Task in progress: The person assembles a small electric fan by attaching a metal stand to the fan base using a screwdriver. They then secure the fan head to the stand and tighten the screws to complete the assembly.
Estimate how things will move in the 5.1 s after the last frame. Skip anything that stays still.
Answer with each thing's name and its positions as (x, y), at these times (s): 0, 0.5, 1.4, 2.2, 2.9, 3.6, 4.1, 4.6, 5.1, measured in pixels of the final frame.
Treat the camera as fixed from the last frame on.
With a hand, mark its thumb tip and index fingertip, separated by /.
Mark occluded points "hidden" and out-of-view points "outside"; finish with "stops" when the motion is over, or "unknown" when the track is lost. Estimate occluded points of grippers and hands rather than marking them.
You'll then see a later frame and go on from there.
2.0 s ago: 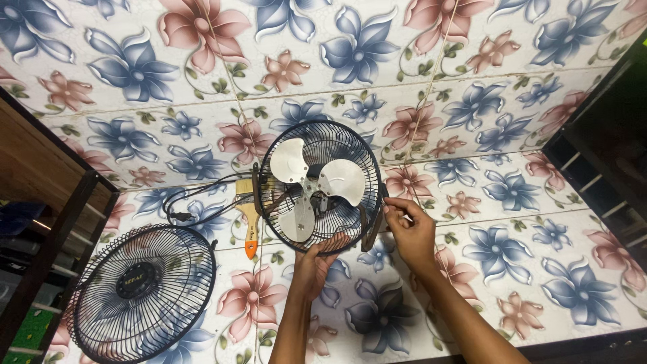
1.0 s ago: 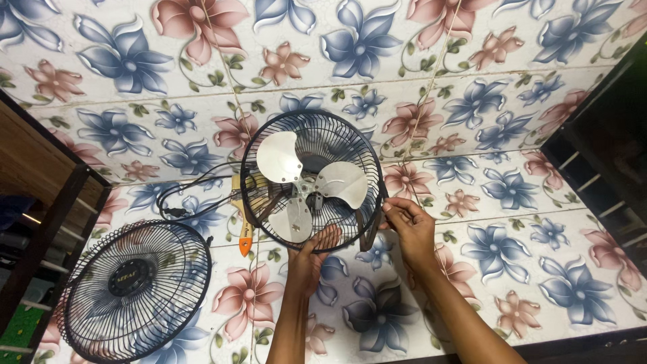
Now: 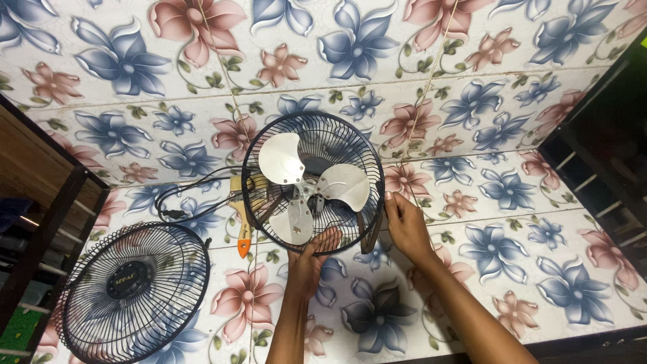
black-handled screwdriver: hidden hidden (388, 223) (414, 208) stops
right hand: (388, 195)/(391, 214) (387, 200)/(391, 210) (391, 222)/(382, 212) (418, 218)/(411, 204) (414, 221)/(407, 206) (414, 223)/(411, 204) (416, 220)/(421, 205) stops

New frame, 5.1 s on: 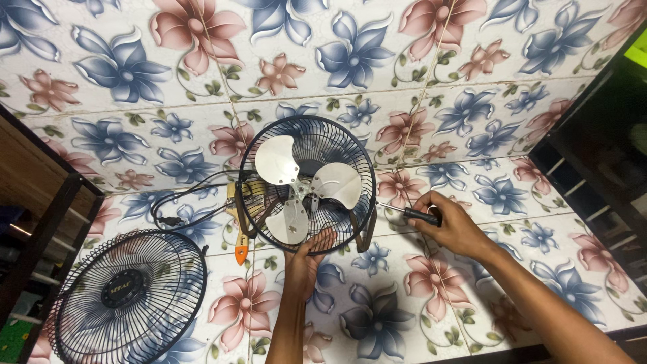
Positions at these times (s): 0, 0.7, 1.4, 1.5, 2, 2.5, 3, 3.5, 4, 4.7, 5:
black-handled screwdriver: (410, 212) (408, 212) (406, 210) (405, 211) (406, 211) (407, 211) (408, 209) (407, 209) (406, 209) (415, 212) (444, 213)
right hand: (411, 222)/(418, 210) (415, 213)/(414, 213) (410, 220)/(416, 212) (412, 217)/(414, 218) (412, 217)/(411, 218) (412, 210)/(415, 222) (414, 207)/(419, 222) (410, 204)/(411, 211) (409, 216)/(413, 207) (423, 222)/(421, 221) (437, 221)/(446, 219)

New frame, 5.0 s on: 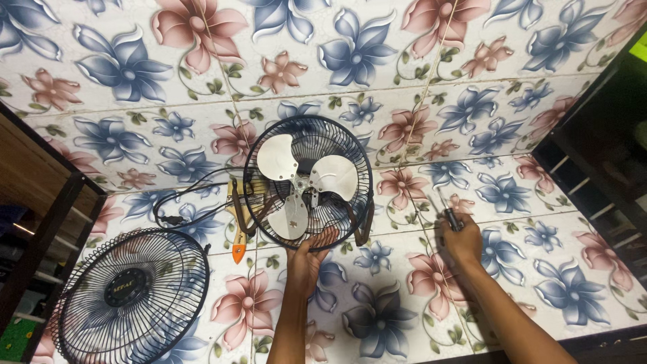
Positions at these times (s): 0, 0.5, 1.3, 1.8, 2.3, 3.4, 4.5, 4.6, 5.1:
small electric fan with metal stand: (308, 185) (309, 188) (308, 194) (308, 193) (313, 200) (334, 206) (333, 195) (335, 196) (342, 194)
black-handled screwdriver: (448, 211) (417, 209) (392, 255) (400, 253) (420, 246) (420, 250) (404, 258) (408, 262) (387, 271)
left hand: (311, 239)/(304, 224) (312, 238)/(307, 223) (289, 264)/(288, 267) (228, 201)/(239, 197) (237, 229)/(246, 224) (341, 278)/(326, 272) (303, 228)/(307, 218) (305, 226)/(312, 221) (324, 223)/(327, 224)
right hand: (440, 219)/(449, 217) (416, 217)/(421, 210) (392, 262)/(401, 262) (393, 256)/(403, 257) (407, 249)/(416, 253) (407, 254)/(410, 261) (396, 263)/(400, 259) (399, 268)/(400, 263) (377, 272)/(378, 270)

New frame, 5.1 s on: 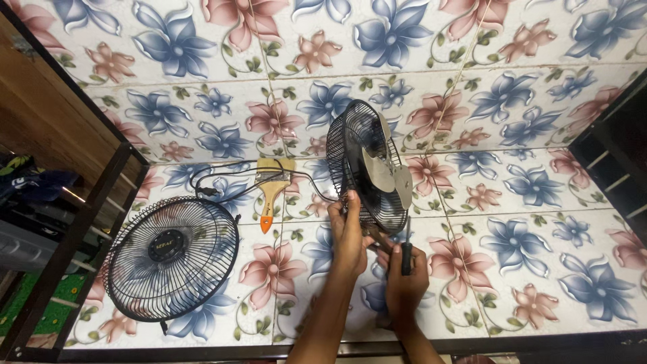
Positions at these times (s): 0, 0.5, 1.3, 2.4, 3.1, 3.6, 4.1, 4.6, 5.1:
black-handled screwdriver: (406, 248) (421, 241) (424, 240) (406, 233) (407, 230) (408, 230) (417, 251) (403, 263) (402, 262)
left hand: (349, 195)/(350, 198) (363, 189)/(358, 196) stops
right hand: (397, 248)/(397, 246) (410, 242)/(411, 240) (411, 246)/(414, 237) (394, 237)/(396, 229) (394, 235)/(396, 228) (394, 231)/(401, 232) (406, 258)/(403, 259) (396, 271)/(389, 272) (403, 265)/(387, 272)

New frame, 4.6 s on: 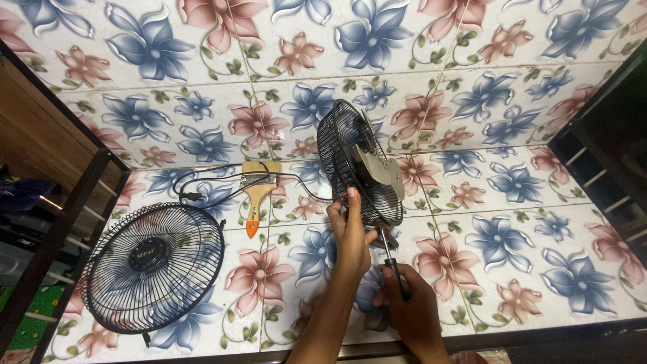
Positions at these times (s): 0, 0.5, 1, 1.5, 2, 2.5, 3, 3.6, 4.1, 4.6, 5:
small electric fan with metal stand: (360, 167) (361, 166) (362, 170) (362, 169) (364, 168) (364, 168) (364, 169) (350, 168) (347, 154) (344, 151) (338, 151)
black-handled screwdriver: (392, 265) (391, 264) (392, 267) (392, 267) (392, 266) (393, 265) (431, 272) (408, 272) (396, 273) (328, 241) (270, 232)
left hand: (349, 192)/(349, 199) (354, 193)/(350, 200) (357, 196)/(352, 202) (357, 195)/(354, 201) (358, 196)/(355, 202) (359, 196)/(353, 200) (400, 226)/(346, 198) (339, 225)/(312, 178) (323, 200)/(293, 154) (321, 256)/(329, 248) (253, 243)/(267, 237)
right hand: (385, 273)/(378, 274) (392, 267)/(376, 275) (392, 265)/(384, 283) (399, 265)/(388, 283) (396, 263)/(388, 285) (402, 268)/(386, 280) (439, 271)/(418, 276) (404, 278)/(400, 280) (392, 276)/(394, 278) (327, 252)/(327, 245) (309, 226)/(316, 230)

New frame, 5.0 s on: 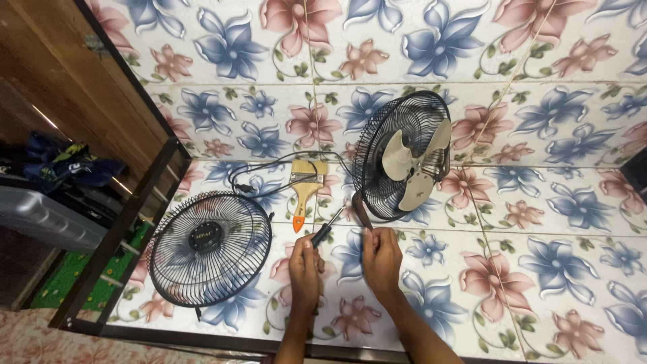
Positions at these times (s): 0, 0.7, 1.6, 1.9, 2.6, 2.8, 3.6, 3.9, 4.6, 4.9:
black-handled screwdriver: (323, 231) (312, 201) (315, 201) stops
left hand: (307, 239)/(320, 236) (293, 205)/(300, 210) (296, 205)/(300, 211) (297, 205)/(300, 211) (298, 205)/(302, 213) (299, 206)/(302, 214) (299, 206)/(303, 214) (298, 202)/(302, 208) (303, 204)/(300, 210) (307, 204)/(300, 204)
right hand: (364, 229)/(370, 234) (354, 223)/(361, 228) (353, 223)/(359, 226) stops

